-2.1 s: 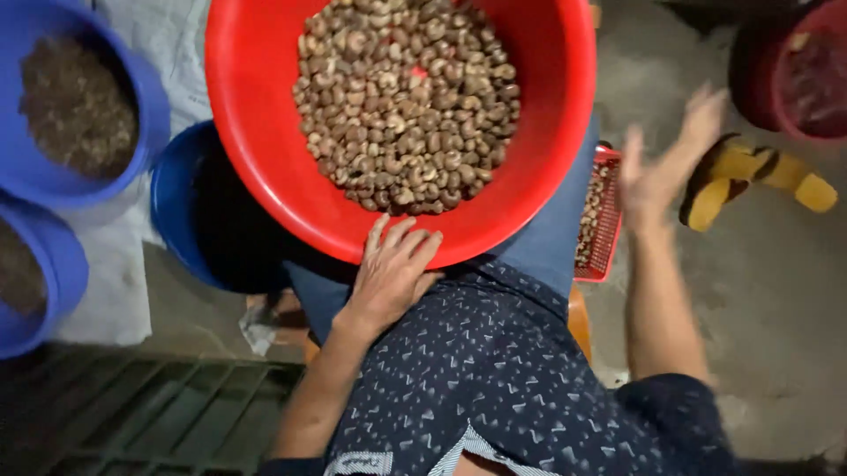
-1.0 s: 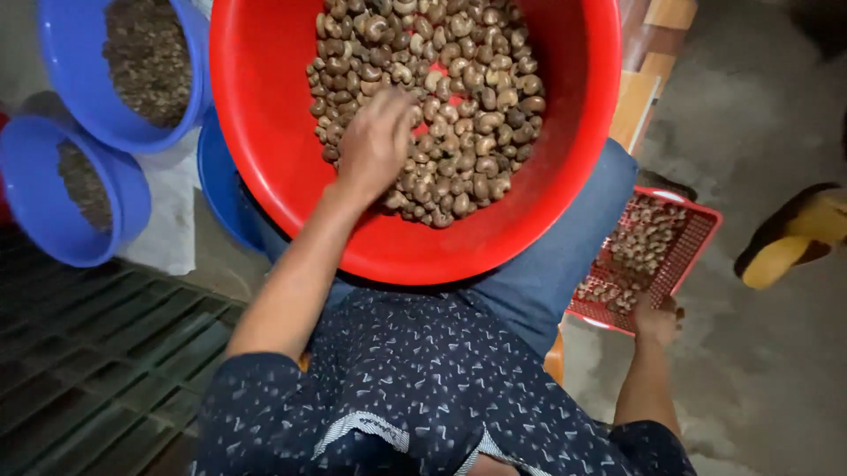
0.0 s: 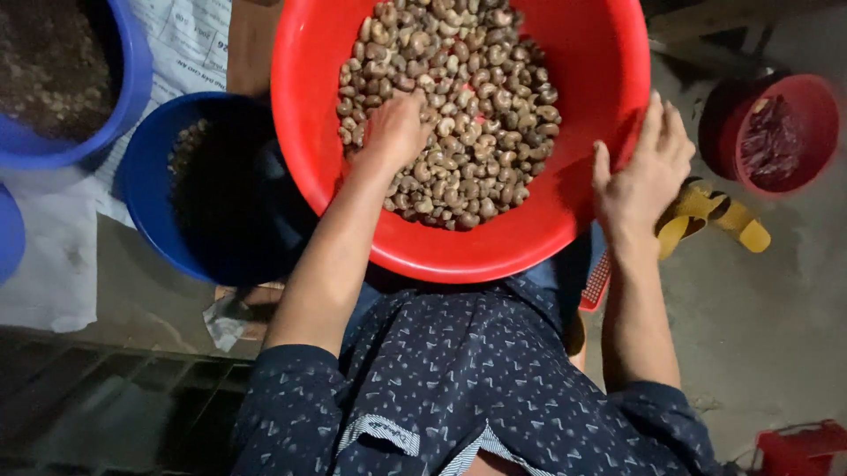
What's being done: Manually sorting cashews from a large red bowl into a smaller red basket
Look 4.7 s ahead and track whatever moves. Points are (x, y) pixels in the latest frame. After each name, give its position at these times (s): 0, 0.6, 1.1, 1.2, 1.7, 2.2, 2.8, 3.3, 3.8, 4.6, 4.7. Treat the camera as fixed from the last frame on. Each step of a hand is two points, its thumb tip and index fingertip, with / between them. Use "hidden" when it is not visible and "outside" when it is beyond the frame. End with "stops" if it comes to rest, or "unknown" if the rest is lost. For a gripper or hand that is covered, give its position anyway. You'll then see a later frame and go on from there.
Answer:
left hand: (416, 125)/(418, 107) (408, 103)/(412, 88) (418, 134)/(420, 118) (410, 142)/(414, 129) (402, 112)/(418, 112) (424, 144)/(426, 133) (428, 110)/(433, 112) (455, 97)/(465, 73) (419, 76)/(428, 70) (445, 106)/(431, 104) (443, 95)/(438, 99)
right hand: (601, 144)/(645, 97) (454, 122)/(451, 112) (504, 90)/(499, 57) (492, 69)/(484, 62) (447, 89)/(457, 80) (522, 73)/(512, 76) (489, 107)/(490, 94) (483, 123)/(482, 123) (534, 70)/(519, 92) (475, 116)/(486, 121) (482, 106)/(492, 105)

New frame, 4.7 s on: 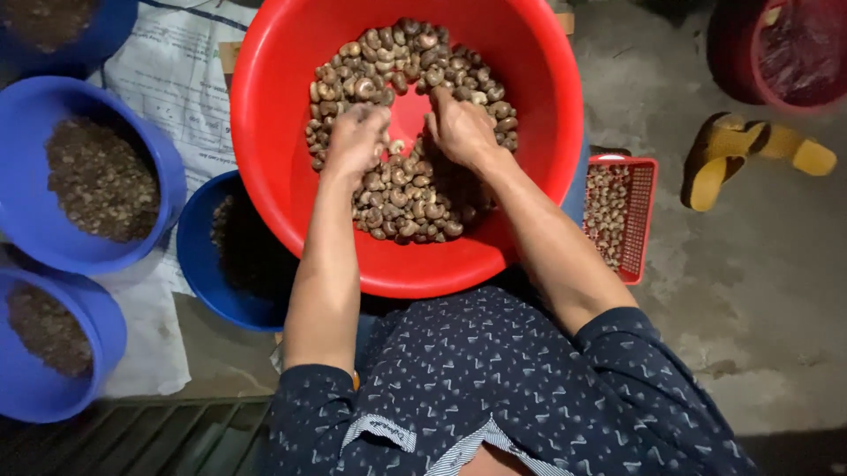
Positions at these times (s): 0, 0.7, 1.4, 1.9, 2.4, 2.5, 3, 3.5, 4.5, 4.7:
handful of cashews: hidden hidden hidden hidden hidden (423, 124) (441, 120) (437, 130) (556, 149) (642, 167)
left hand: (385, 115)/(385, 120) (350, 125)/(345, 128) (355, 120)/(354, 109) (368, 113)/(363, 105) (282, 89)/(296, 85) (304, 86)/(312, 85) (368, 115)/(360, 102) (385, 117)/(374, 110) (374, 195)/(365, 180) (375, 205)/(367, 188)
right hand: (430, 111)/(441, 106) (392, 141)/(403, 127) (432, 104)/(448, 100) (410, 125)/(402, 118) (403, 119)/(405, 130) (411, 100)/(407, 111) (436, 81)/(428, 85) (442, 85)/(425, 106) (595, 92)/(540, 111) (684, 135)/(646, 138)

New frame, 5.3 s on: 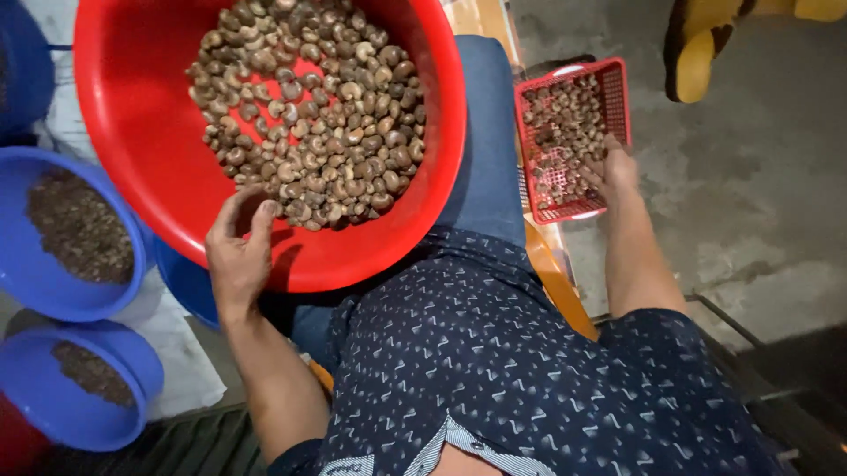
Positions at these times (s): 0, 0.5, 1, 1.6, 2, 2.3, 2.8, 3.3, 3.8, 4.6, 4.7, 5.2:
left hand: (272, 207)/(264, 189) (217, 182)/(215, 165) (253, 145)/(258, 131) (165, 128)/(177, 137) (242, 138)/(245, 132) (194, 134)/(199, 118) (240, 138)/(241, 142) (224, 131)/(257, 144) (224, 121)/(240, 113) (219, 111)/(244, 113) (219, 112)/(243, 121) (166, 106)/(189, 116)
right hand: (610, 133)/(610, 148) (610, 61)/(610, 50) (301, 143)/(274, 130) (296, 157)/(275, 138) (268, 99)/(254, 87) (264, 70)/(266, 73) (274, 140)/(275, 127) (270, 115)/(274, 100) (235, 51)/(248, 53) (266, 74)/(269, 88) (270, 51)/(279, 70) (271, 128)/(280, 110)

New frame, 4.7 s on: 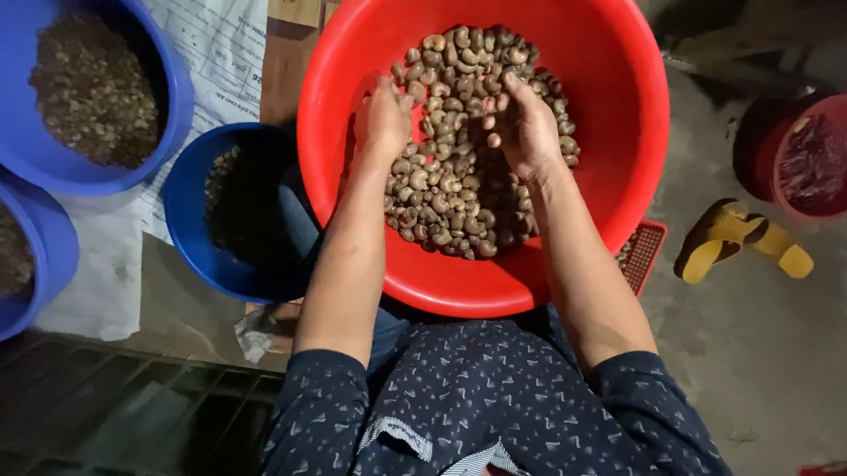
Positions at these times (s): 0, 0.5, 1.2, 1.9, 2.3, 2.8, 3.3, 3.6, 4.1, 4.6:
handful of cashews: hidden hidden hidden hidden hidden hidden hidden hidden (452, 86) (460, 153)
left hand: (403, 86)/(409, 104) (385, 59)/(398, 80) (408, 80)/(406, 78) (423, 102)/(414, 98) (415, 61)/(420, 70) (416, 67)/(416, 62) (414, 95)/(409, 71) (415, 98)/(406, 80) (411, 94)/(408, 98) (469, 144)/(483, 130)
right hand: (513, 79)/(503, 95) (422, 122)/(436, 112) (496, 91)/(488, 107) (457, 114)/(454, 109) (461, 75)/(460, 63) (464, 114)/(470, 113) (449, 64)/(448, 44) (454, 70)/(459, 61) (444, 93)/(443, 96) (471, 91)/(448, 108)

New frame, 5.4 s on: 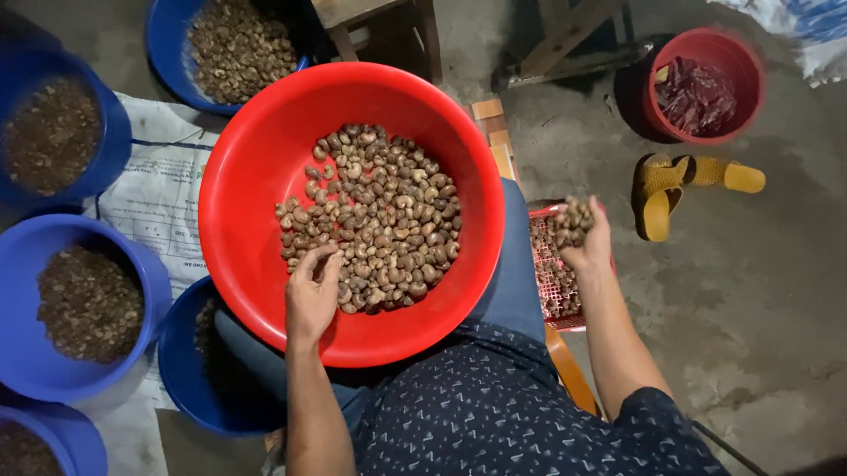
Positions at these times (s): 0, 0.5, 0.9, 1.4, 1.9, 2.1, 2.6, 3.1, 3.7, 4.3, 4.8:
handful of cashews: (572, 222) (567, 261) hidden hidden hidden hidden hidden hidden hidden hidden hidden
left hand: (337, 262)/(336, 247) (321, 270)/(323, 259) (327, 252)/(325, 246) (355, 221)/(342, 218) (343, 198)/(338, 188) (341, 199)/(338, 196) (319, 197)/(325, 196) (318, 186)/(324, 195) (317, 200)/(315, 193) (348, 185)/(353, 191) (344, 172)/(341, 162)
right hand: (594, 195)/(571, 200) (585, 246)/(578, 255) (562, 209)/(574, 202) (395, 206)/(385, 182) (361, 222)/(360, 209) (355, 188)/(350, 179) (339, 183)/(337, 177) (336, 210)/(336, 193) (357, 225)/(353, 209) (364, 174)/(363, 170) (370, 184)/(360, 172)

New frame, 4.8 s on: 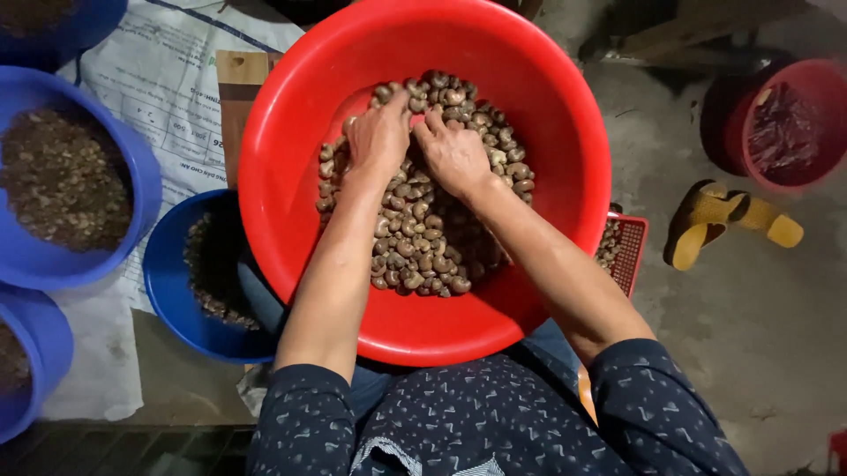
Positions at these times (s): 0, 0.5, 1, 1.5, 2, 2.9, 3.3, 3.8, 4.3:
handful of cashews: hidden hidden hidden hidden hidden hidden (453, 131) (439, 174) (651, 226)
left hand: (404, 114)/(403, 101) (419, 101)/(415, 90) (422, 109)/(410, 105) (358, 95)/(372, 107) (417, 129)/(403, 108) (351, 115)/(355, 131) (385, 146)/(386, 141) (437, 165)/(441, 144) (428, 198)/(426, 180)
right hand: (433, 139)/(427, 122) (439, 136)/(436, 114) (472, 94)/(474, 97) (457, 111)/(451, 97) (437, 112)/(445, 107) (401, 101)/(404, 96) (458, 93)/(433, 108) (440, 128)/(424, 140) (671, 198)/(657, 202)

